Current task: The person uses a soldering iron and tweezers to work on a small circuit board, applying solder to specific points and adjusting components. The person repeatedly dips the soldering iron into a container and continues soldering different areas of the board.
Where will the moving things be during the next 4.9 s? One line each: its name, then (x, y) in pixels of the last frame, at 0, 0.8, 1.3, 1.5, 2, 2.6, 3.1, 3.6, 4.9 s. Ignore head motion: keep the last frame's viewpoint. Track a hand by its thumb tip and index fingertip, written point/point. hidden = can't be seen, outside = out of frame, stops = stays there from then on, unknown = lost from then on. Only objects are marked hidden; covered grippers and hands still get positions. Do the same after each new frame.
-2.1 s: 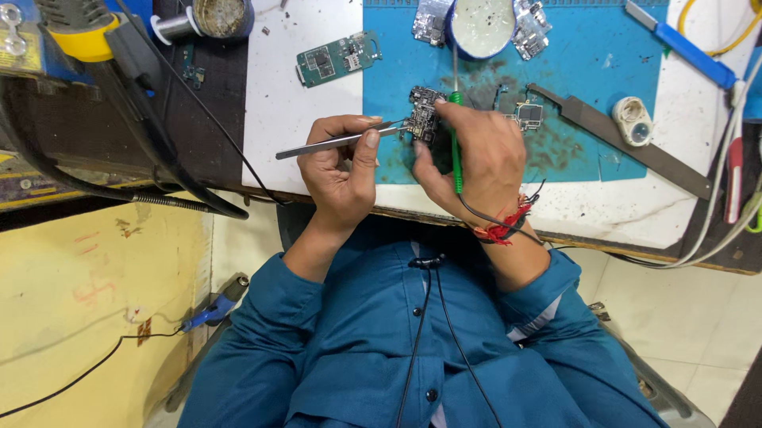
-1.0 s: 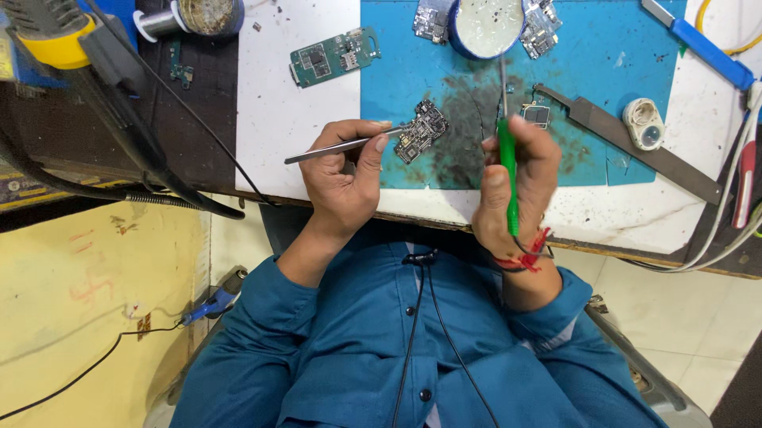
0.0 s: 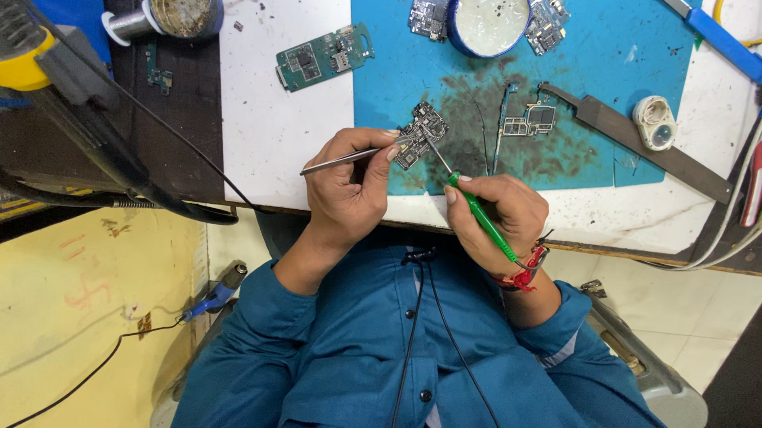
metal tweezers: (355, 156) (357, 157) (334, 150) (347, 158) (342, 158) (321, 152) (328, 153) (345, 163) (363, 181)
green soldering iron: (468, 199) (472, 196) (476, 206) (475, 215) (465, 228) (442, 144) (538, 60) (505, 50) (475, 129)
round blue container of white paste: (491, 24) (491, 24) (491, 24) (491, 24) (491, 24) (491, 24) (491, 24) (467, 41) (429, 122)
left hand: (391, 144)/(387, 136) (395, 147)/(390, 140) (374, 146)/(365, 133) (385, 150)/(382, 145) (380, 150)/(372, 152) (359, 145)/(341, 136) (367, 143)/(351, 126) (380, 148)/(375, 123) (393, 167)/(392, 157)
right hand: (451, 189)/(463, 182) (455, 186)/(467, 178) (462, 191)/(473, 187) (459, 197)/(471, 196) (449, 212)/(463, 210) (402, 175)/(429, 122) (459, 92)/(536, 17) (440, 65)/(503, 16) (408, 152)/(464, 105)

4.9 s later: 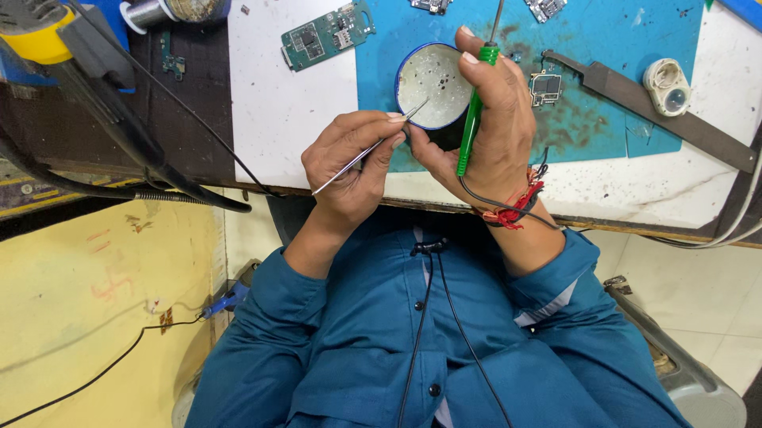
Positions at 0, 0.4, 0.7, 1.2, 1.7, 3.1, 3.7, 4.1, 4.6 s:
metal tweezers: (368, 150) (362, 143) (354, 135) (367, 140) stops
green soldering iron: (480, 89) (486, 86) (566, 47) (499, 189) (480, 187) stops
round blue container of white paste: (433, 87) (440, 83) (536, 29) stops
left hand: (398, 135)/(396, 123) (392, 133)/(389, 121) (386, 121)/(384, 111) (403, 130)/(403, 124) (403, 126)/(403, 122) stops
right hand: (413, 120)/(466, 60) (423, 113)/(482, 54) (499, 54)/outside (482, 174)/(494, 163) (463, 176)/(477, 171) stops

